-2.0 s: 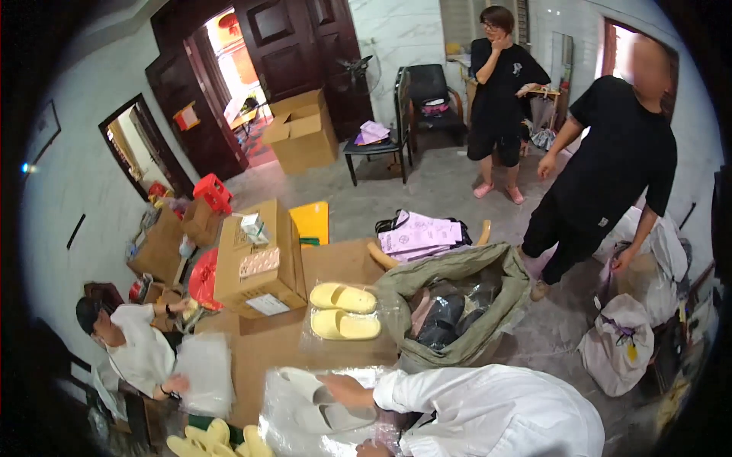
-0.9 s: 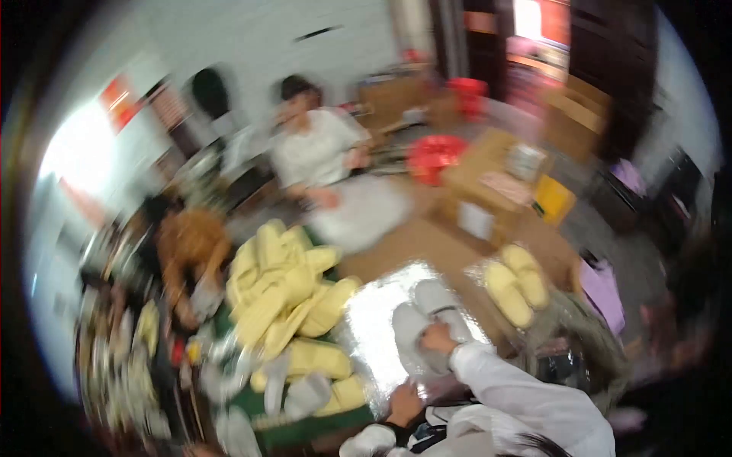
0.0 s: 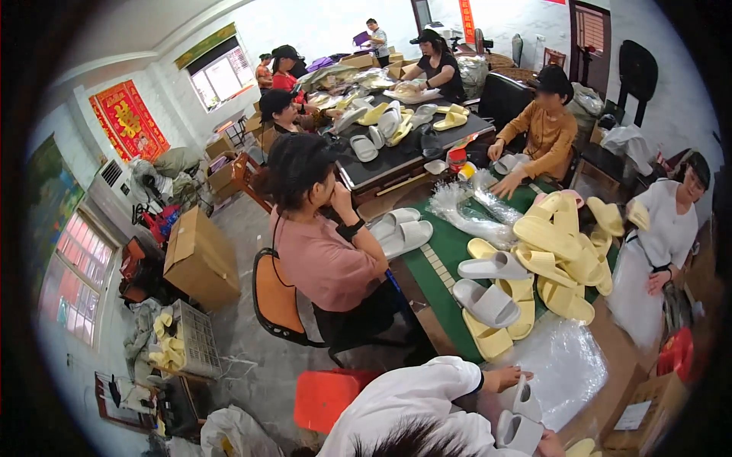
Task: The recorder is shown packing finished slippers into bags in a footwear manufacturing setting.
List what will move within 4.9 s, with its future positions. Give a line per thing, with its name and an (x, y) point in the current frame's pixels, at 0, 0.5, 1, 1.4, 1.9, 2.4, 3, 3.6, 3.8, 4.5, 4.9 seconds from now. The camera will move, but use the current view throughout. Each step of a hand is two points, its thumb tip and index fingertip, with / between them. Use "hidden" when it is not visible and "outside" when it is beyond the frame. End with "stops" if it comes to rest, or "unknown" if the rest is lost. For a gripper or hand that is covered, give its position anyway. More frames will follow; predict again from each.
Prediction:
pair of grey slippers: (519, 420) (527, 418) (541, 413) (570, 383) (567, 379) (559, 390) (542, 388) (555, 368) (575, 364) (571, 375) (575, 361)
clear plastic bag: (555, 377) (553, 373) (553, 371) (563, 367) (563, 368) (563, 375) (555, 374) (563, 368) (574, 368) (571, 371) (572, 361)
left hand: (508, 386)/(529, 378) (519, 380)/(540, 373) (525, 396)/(547, 387) (520, 414)/(541, 405) (529, 402)/(547, 390) (515, 401)/(530, 397) (507, 394)/(512, 396) (521, 396)/(522, 397) (554, 380)/(555, 381) (565, 385)/(571, 375) (552, 375)/(555, 374)
right hand: (533, 431)/(531, 423) (533, 421)/(531, 414) (525, 411)/(524, 403) (519, 400)/(519, 392) (522, 395)/(524, 386) (528, 394)/(533, 384) (528, 394)/(537, 384) (530, 392)/(554, 382) (563, 378)/(575, 373) (560, 389)/(583, 375) (574, 384)/(578, 383)

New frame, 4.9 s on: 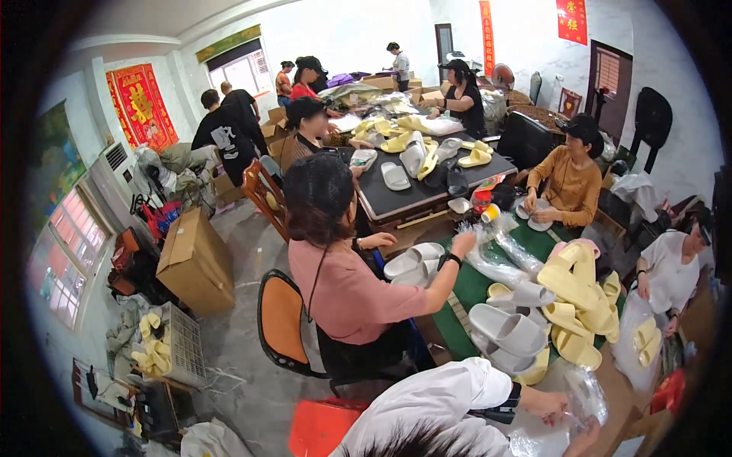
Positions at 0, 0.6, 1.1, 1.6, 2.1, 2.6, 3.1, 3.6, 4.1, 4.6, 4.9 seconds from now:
pair of grey slippers: (581, 402) (568, 416) (533, 437) outside stops
pair of grey slippers: (507, 336) (507, 336) (507, 336) (507, 336) (503, 333) (508, 319) (532, 288) (578, 403) (554, 432) (540, 429) (528, 440)
clear plastic bag: (578, 402) (569, 413) (533, 443) outside stops
left hand: (561, 416)/(563, 415) (508, 432)/(510, 429) (486, 433)/(493, 432) (514, 416)/(519, 412) (517, 327)/(508, 296) (520, 308)/(514, 308) (530, 290)/(536, 282) (577, 405)/(581, 398) (554, 428)/(549, 432) (487, 438)/(496, 439) (488, 439)/(498, 442)
right hand: (578, 423)/(582, 421) (581, 428)/(585, 423) outside outside (540, 445)/(545, 438) outside outside (542, 436)/(574, 431) (562, 451)/(577, 446) (531, 429)/(536, 427) outside/(536, 451)

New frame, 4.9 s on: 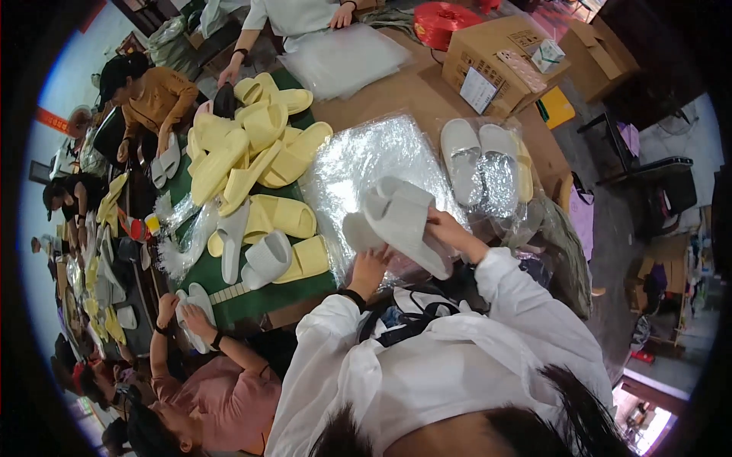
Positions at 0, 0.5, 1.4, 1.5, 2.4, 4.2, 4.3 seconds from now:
pair of grey slippers: (397, 225) (433, 261) (427, 215) (424, 207) (467, 159) stops
clear plastic bag: (377, 189) (383, 192) (407, 208) (404, 199) (391, 200) (469, 164) (469, 164)
left hand: (383, 268)/(391, 253) (369, 236)/(382, 212) (414, 258)/(425, 247) (423, 269)/(440, 260) (365, 245)/(347, 220) (404, 265)/(404, 247) (402, 266)/(403, 249)
right hand: (425, 228)/(416, 218) (442, 269)/(435, 262) (418, 239)/(423, 231) (417, 226)/(426, 214) (429, 216)/(434, 206) (513, 184)/(516, 185) (511, 189)/(514, 190)

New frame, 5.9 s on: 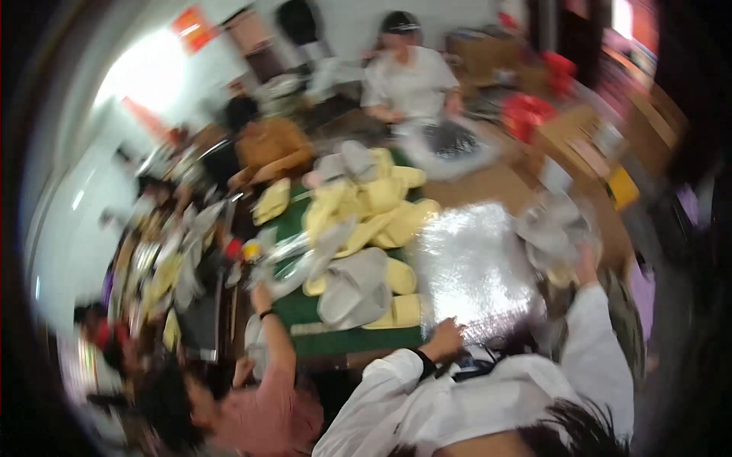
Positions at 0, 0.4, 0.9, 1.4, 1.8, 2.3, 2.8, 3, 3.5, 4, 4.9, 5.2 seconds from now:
pair of grey slippers: hidden (617, 274) (602, 337) (587, 363) (585, 348) (576, 350) stops
pair of grey slippers: (549, 228) (616, 240) (617, 307) (604, 333) (599, 317) stops
clear plastic bag: hidden (613, 285) (599, 341) (586, 364) (582, 347) (574, 351) stops
clear plastic bag: (554, 231) (622, 247) (622, 314) (605, 338) (598, 320) stops
bagged pair of yellow slippers: (563, 268) (611, 314) (601, 377) (576, 391) (571, 382) (567, 372) stops
green woven sack: (600, 320) (600, 320) (598, 359) (599, 351) (607, 349) (603, 349) (579, 348) (588, 354) (594, 356) (590, 352) (596, 347) (591, 354)
left hand: (458, 341)/(462, 334) (497, 336)/(500, 329) (546, 341)/(544, 334) (542, 340)/(544, 342) (554, 349)/(557, 344) (554, 341)/(556, 337) (547, 348)/(551, 342) (542, 343)/(545, 339) (557, 336)/(562, 325) (542, 351)/(545, 337) (537, 372)/(542, 350) (537, 363)/(542, 339)
right hand: (575, 252)/(575, 244) (647, 287)/(642, 285) (612, 353)/(610, 347) (576, 360)/(571, 357) (560, 330)/(557, 328) (559, 347)/(553, 347) (563, 409)/(555, 405) (591, 412)/(583, 416) (619, 412)/(613, 419) (614, 340)/(626, 333) (619, 327)/(632, 318) (549, 391)/(546, 401)

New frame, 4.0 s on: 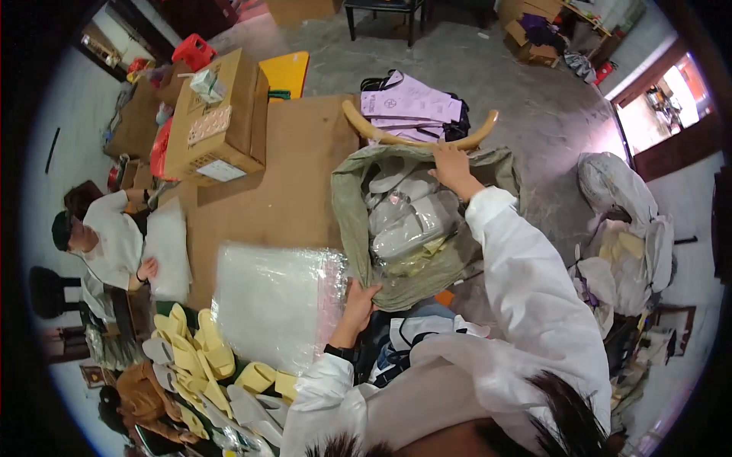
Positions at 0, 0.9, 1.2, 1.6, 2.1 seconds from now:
left hand: (381, 286)/(372, 269) (401, 303)/(385, 276) (392, 297)/(372, 272) (379, 306)/(352, 277) (302, 369)/(285, 356)
right hand: (435, 172)/(438, 151) (423, 161)/(424, 139) (441, 279)/(455, 275) (442, 267)/(464, 260) (288, 365)/(287, 353)

